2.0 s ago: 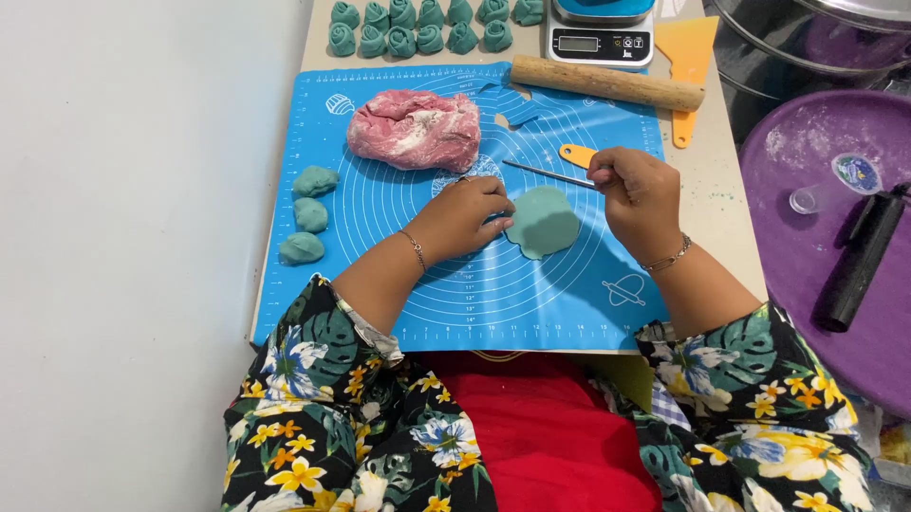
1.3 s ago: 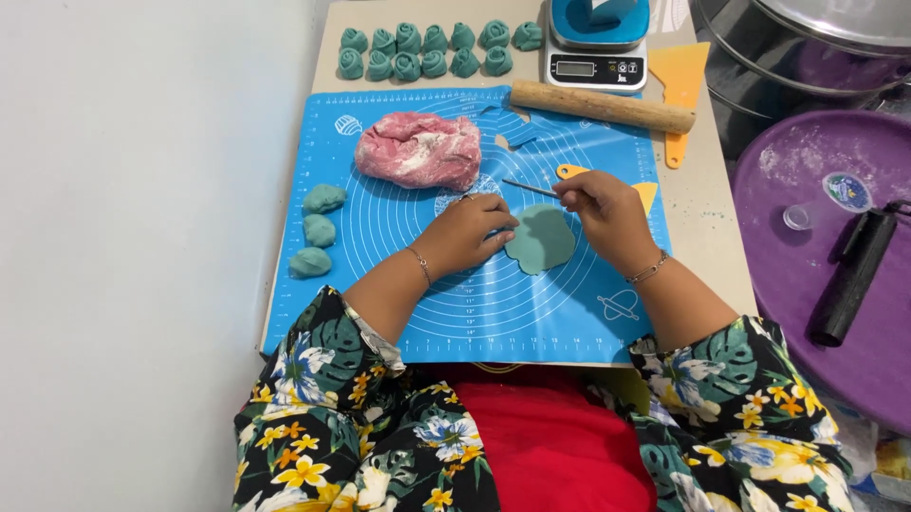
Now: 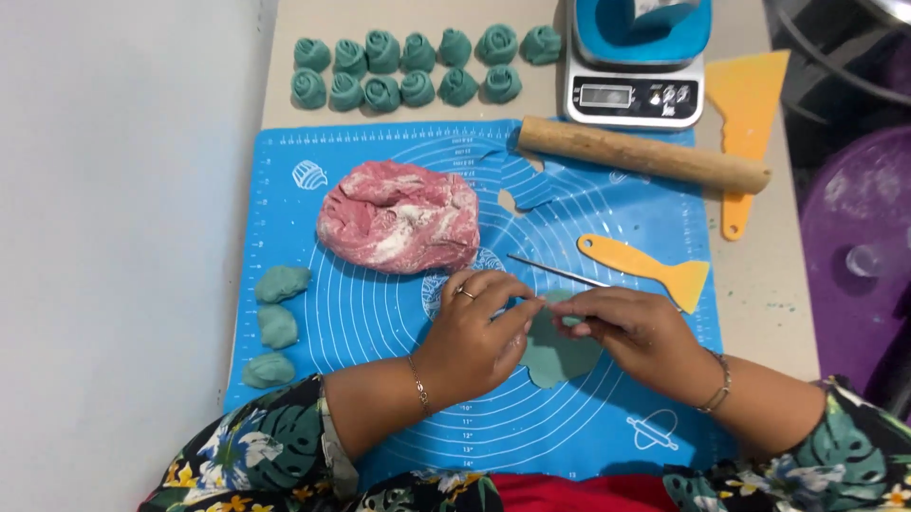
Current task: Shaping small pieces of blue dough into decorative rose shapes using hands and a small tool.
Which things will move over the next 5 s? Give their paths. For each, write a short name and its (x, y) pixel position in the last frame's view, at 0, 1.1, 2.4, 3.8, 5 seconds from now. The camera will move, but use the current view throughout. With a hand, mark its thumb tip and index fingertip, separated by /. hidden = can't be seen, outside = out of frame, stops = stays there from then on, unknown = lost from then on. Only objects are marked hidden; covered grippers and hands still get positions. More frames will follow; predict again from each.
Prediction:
left hand: (521, 323)/(541, 305) (527, 307)/(538, 296) (515, 306)/(526, 296) (523, 318)/(533, 307) (524, 322)/(538, 309)
right hand: (571, 327)/(556, 308) (562, 299)/(540, 294) (561, 298)/(526, 287) (560, 323)/(553, 315) (570, 325)/(555, 323)

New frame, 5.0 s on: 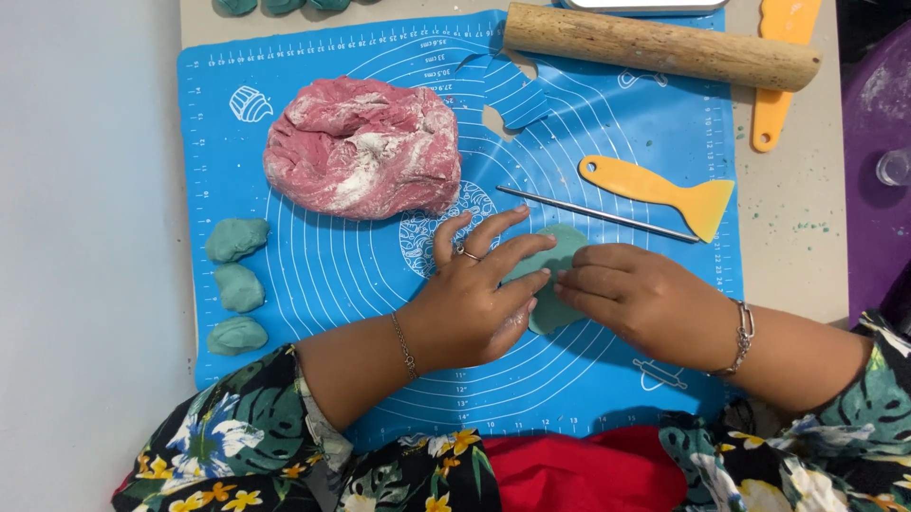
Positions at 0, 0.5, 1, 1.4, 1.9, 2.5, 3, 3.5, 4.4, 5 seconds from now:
small yellow plastic scraper: (659, 192) (659, 192) (615, 177) (634, 179) (657, 270) (632, 287) (640, 285) (629, 285) (622, 283) (665, 211)
left hand: (527, 298)/(543, 283) (530, 303)/(543, 288) (531, 315)/(557, 290) (529, 325)/(558, 296) (533, 313)/(561, 291) (535, 310)/(559, 288) (533, 313)/(556, 289) (537, 312)/(549, 298) (534, 314)/(552, 295) (532, 287)/(533, 266)
right hand: (579, 296)/(563, 294) (586, 281)/(562, 278) (625, 204)/(617, 167) (650, 181)/(633, 142) (646, 277)/(629, 261) (628, 294)/(622, 284) (638, 290)/(634, 283) (633, 291)/(620, 284) (637, 279)/(608, 275) (663, 223)/(684, 142)

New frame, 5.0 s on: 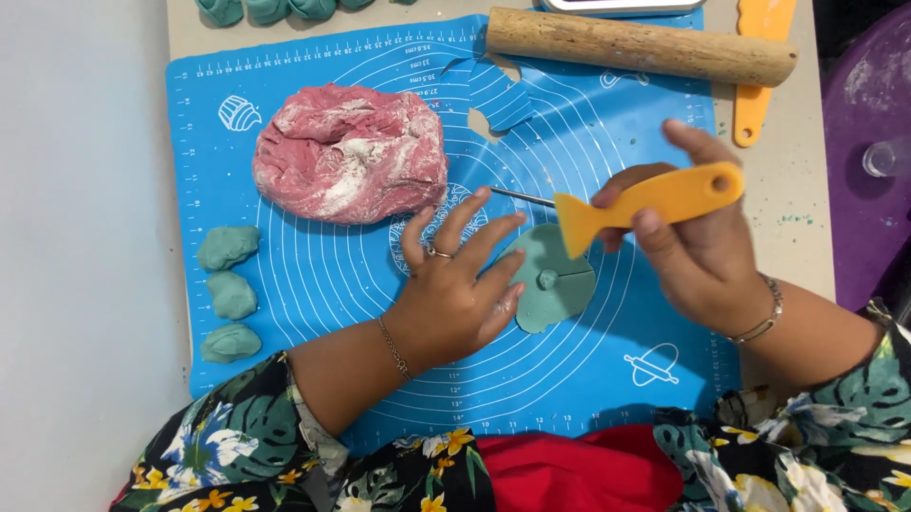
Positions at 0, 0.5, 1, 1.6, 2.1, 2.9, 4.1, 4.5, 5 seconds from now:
small yellow plastic scraper: (645, 203) (600, 230) (585, 236) (577, 237) (564, 231) (582, 267) (602, 316) (589, 319) (582, 325)
left hand: (521, 284)/(522, 263) (526, 314)/(541, 292) (525, 315)/(542, 293) (523, 309)/(531, 298) (522, 309)/(531, 300) (508, 280)/(512, 257) (523, 312)/(544, 289) stops
right hand: (644, 216)/(661, 135) (588, 252)/(591, 205) (574, 249)/(573, 231) (563, 243)/(563, 227) (555, 243)/(556, 236) (564, 278)/(564, 256) (569, 344)/(585, 303) (548, 343)/(569, 323) (542, 355)/(563, 338)

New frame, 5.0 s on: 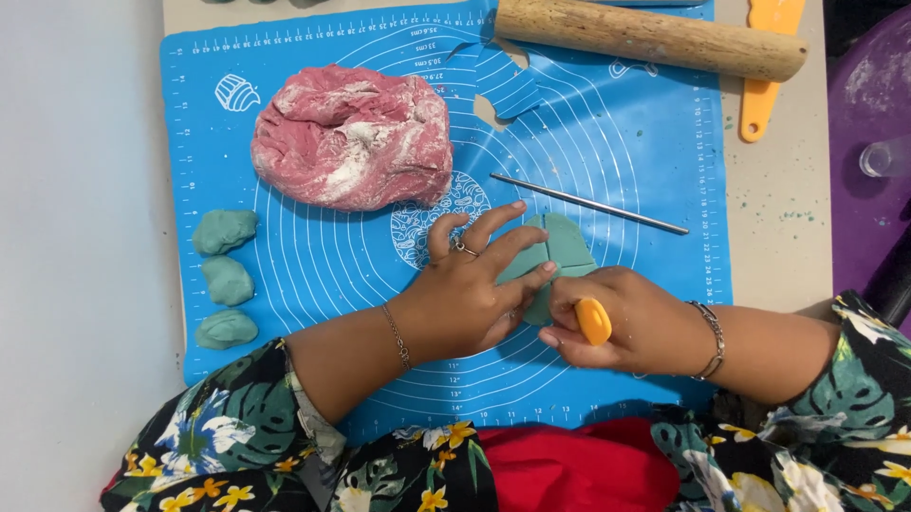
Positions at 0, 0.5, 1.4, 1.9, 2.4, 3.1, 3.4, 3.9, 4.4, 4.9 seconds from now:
small yellow plastic scraper: (587, 316) (634, 261) (580, 289) (537, 312) (512, 323) (703, 163) (694, 153) (660, 166) stops
left hand: (527, 308)/(552, 277) (506, 265)/(526, 208) (535, 314)/(521, 191) (480, 245)/(486, 185) (462, 276)/(478, 213) (514, 249)/(515, 235) (531, 278)/(542, 253) (538, 300)/(551, 266) (532, 302)/(550, 268) (552, 312)/(545, 279)
right hand: (546, 345)/(567, 328) (650, 261)/(608, 245) (585, 290)/(561, 285) (538, 309)/(518, 307) (504, 324)/(485, 326) (725, 127)/(768, 80) (688, 135)/(725, 58) (602, 290)/(591, 257) (591, 290)/(584, 275) (564, 262)/(559, 252)

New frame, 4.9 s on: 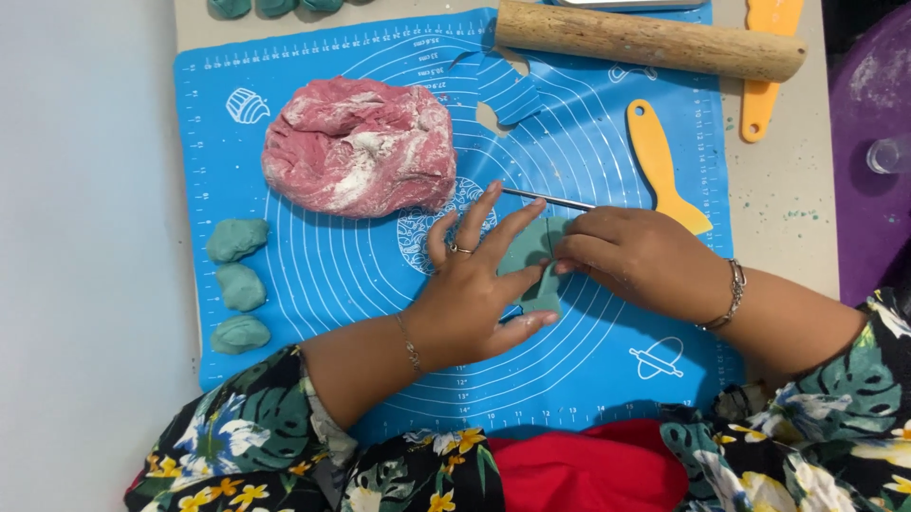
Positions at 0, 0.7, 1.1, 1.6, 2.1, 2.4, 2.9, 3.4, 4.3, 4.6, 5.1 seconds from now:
left hand: (554, 317)/(547, 284) (536, 280)/(544, 285) (533, 264)/(522, 279) (530, 284)/(533, 277) (526, 298)/(528, 266) (532, 312)/(540, 271) (552, 288)/(542, 263) (556, 282)/(545, 268) (542, 281)/(544, 266) stops
right hand: (565, 267)/(560, 257) (568, 286)/(549, 265) (570, 280)/(558, 265) (565, 271)/(562, 266) (569, 267)/(560, 261) (565, 271)/(562, 262) (569, 267)/(557, 254) (569, 262)/(567, 248) (572, 276)/(572, 264) (577, 272)/(574, 263) (570, 273)/(563, 261)

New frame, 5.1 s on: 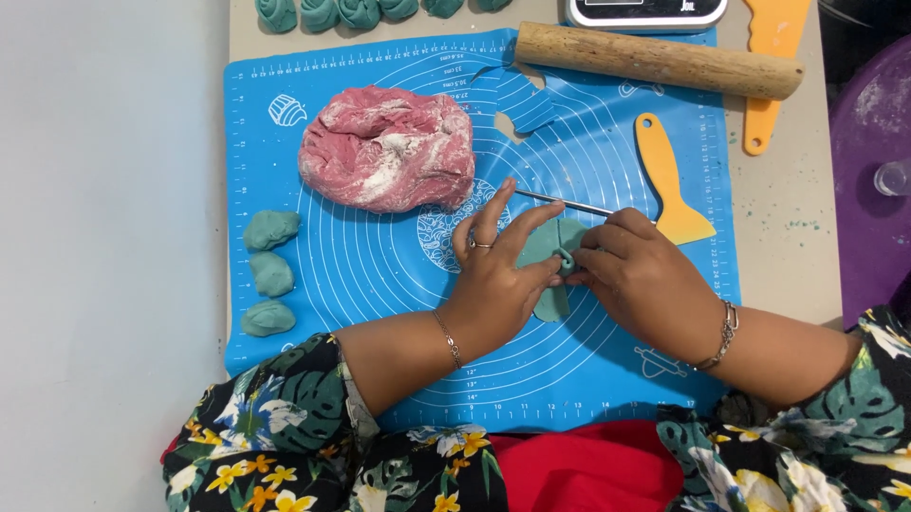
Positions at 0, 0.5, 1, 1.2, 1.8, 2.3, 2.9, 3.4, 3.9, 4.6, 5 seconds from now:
left hand: (556, 273)/(560, 267) (557, 271)/(562, 253) (551, 268)/(552, 270) (550, 267)/(551, 267) (555, 275)/(552, 268) (556, 276)/(551, 263) (557, 277)/(555, 267) (548, 267)/(545, 259) (529, 261)/(531, 249) (522, 259)/(521, 246) (504, 259)/(515, 240)
right hand: (580, 271)/(574, 259) (586, 269)/(574, 259) (575, 275)/(562, 255) (570, 276)/(562, 263) (581, 273)/(576, 258) (582, 270)/(579, 263) (581, 270)/(579, 263) (626, 228)/(613, 226) (595, 246)/(589, 224) (605, 248)/(596, 219) (597, 231)/(583, 218)

